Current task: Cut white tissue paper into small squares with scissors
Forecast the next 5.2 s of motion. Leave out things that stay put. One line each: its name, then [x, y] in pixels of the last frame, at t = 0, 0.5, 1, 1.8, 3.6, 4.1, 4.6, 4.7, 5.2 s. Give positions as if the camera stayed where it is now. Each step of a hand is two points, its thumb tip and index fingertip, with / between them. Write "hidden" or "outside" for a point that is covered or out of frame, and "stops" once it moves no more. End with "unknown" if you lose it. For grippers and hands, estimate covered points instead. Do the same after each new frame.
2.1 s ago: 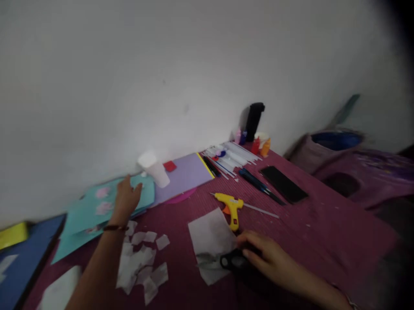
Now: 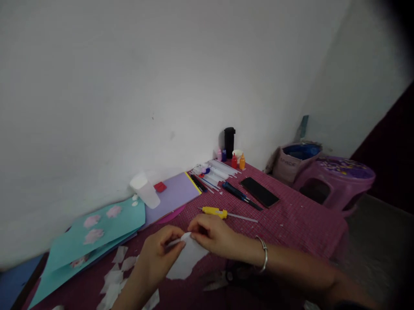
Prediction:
black-handled scissors: [229, 276] [229, 276] [229, 276] [230, 263] [269, 264] [262, 259] [252, 267] [251, 267] [246, 271]
white tissue paper sheet: [186, 257] [188, 251] [184, 231] [194, 293] [191, 277] [197, 279] [187, 283] stops
left hand: [183, 243]/[186, 243] [180, 236]/[183, 225] unknown
right hand: [193, 236]/[189, 234] [191, 228]/[190, 229] [192, 210]/[197, 214] [232, 281]/[216, 276] [295, 267]/[269, 253] [276, 281]/[254, 262] [269, 283]/[247, 267] [268, 286]/[248, 269] [259, 288]/[247, 279]

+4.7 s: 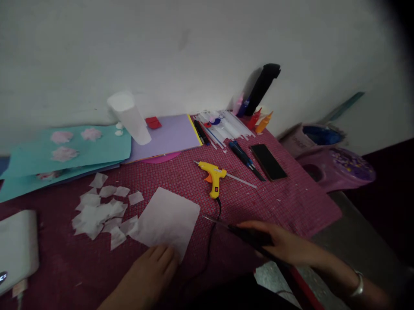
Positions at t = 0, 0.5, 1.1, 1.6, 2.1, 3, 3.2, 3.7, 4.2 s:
black-handled scissors: [241, 232] [232, 233] [219, 232] [216, 230] [212, 229] [213, 231] [218, 231] [253, 210] [254, 203]
left hand: [163, 263]/[177, 262] [171, 274]/[182, 261] [169, 269]/[180, 259] [169, 267]/[178, 259] [170, 267]/[179, 259] [145, 234]/[149, 227] [141, 222]/[142, 220] [146, 210]/[137, 213] [158, 225]/[155, 231]
right hand: [253, 252]/[234, 230] [243, 252]/[229, 236] [226, 251]/[216, 232] [225, 254]/[214, 234] [222, 251]/[212, 233] [226, 253]/[213, 232] [244, 257]/[223, 232] [272, 224]/[259, 207] [247, 235]/[234, 225]

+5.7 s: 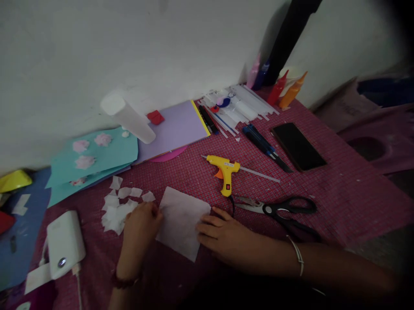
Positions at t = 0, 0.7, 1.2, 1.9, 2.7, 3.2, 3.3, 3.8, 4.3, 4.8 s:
white tissue paper sheet: [182, 222] [185, 223] [190, 222] [195, 223] [189, 232] [190, 232] [189, 232] [191, 229] [193, 220] [188, 222]
left hand: [157, 211]/[157, 217] [174, 224]/[163, 202] [184, 243]/[190, 236] [194, 243]/[203, 230] [184, 260]/[186, 249] [184, 264]/[192, 259] [184, 264]/[192, 258] [185, 263]/[193, 257] [193, 257]/[201, 258] [194, 253]/[206, 242]
right hand: [208, 248]/[199, 243] [206, 248]/[197, 240] [206, 248]/[195, 238] [214, 219]/[202, 213] [203, 211]/[202, 210] [202, 207]/[203, 208] [202, 206]/[204, 206] [202, 204]/[204, 202] [203, 205]/[203, 199] [205, 233]/[200, 233]

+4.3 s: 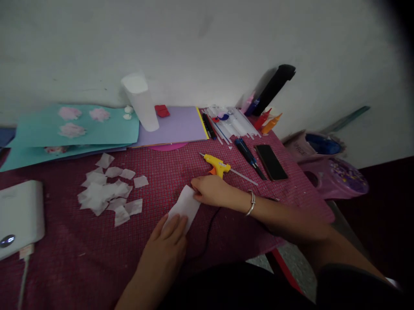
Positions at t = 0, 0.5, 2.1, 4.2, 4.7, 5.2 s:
black-handled scissors: [265, 194] [265, 194] [265, 194] [208, 204] [203, 196] [192, 199]
white tissue paper sheet: [184, 208] [179, 208] [194, 206] [132, 182] [142, 185] [147, 189]
left hand: [181, 239]/[187, 242] [183, 236]/[194, 227] [187, 216]/[192, 187] [127, 188]/[122, 180] [136, 187]/[131, 169] [153, 194]/[145, 192]
right hand: [196, 194]/[196, 189] [196, 216]/[191, 218] [205, 223]/[203, 169] [218, 215]/[194, 220] [218, 210]/[188, 218] [196, 207]/[179, 219]

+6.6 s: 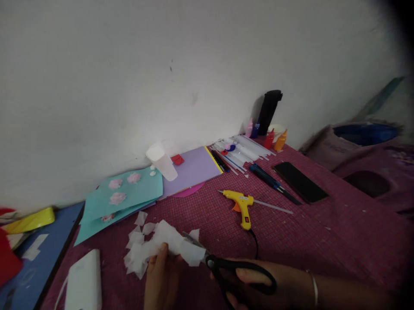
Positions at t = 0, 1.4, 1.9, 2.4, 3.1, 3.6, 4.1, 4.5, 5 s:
black-handled scissors: [216, 264] [219, 260] [218, 249] [235, 263] [226, 299] stops
white tissue paper sheet: [177, 244] [191, 248] [199, 253] [184, 239] [188, 268] [152, 279] [165, 257] [178, 267] [178, 259]
left hand: [172, 244]/[168, 248] [188, 246]/[184, 247] [193, 250]/[191, 251] [179, 248]/[173, 246] [189, 279]/[191, 270] [137, 266]/[138, 248] unknown
right hand: [243, 272]/[217, 282] [235, 256]/[219, 283] [233, 252]/[222, 274] [260, 296]/[233, 260] [193, 285]/[186, 268] [201, 264]/[198, 257] [185, 265]/[179, 249] [197, 251]/[192, 248] [199, 239]/[194, 238]

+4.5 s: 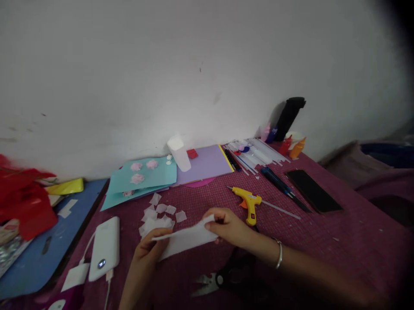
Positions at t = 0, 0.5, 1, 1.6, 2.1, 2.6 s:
white tissue paper sheet: [188, 238] [188, 233] [201, 230] [207, 226] [208, 226] [171, 232]
left hand: [170, 237]/[168, 232] [175, 239]/[176, 233] [195, 244]/[191, 238] [219, 239]/[220, 246] [221, 237]/[220, 243] [154, 241]/[158, 229]
right hand: [205, 229]/[201, 226] [208, 220]/[203, 218] [209, 226]/[204, 220] [219, 221]/[211, 223] [215, 241]/[208, 224] [227, 200]/[217, 188]

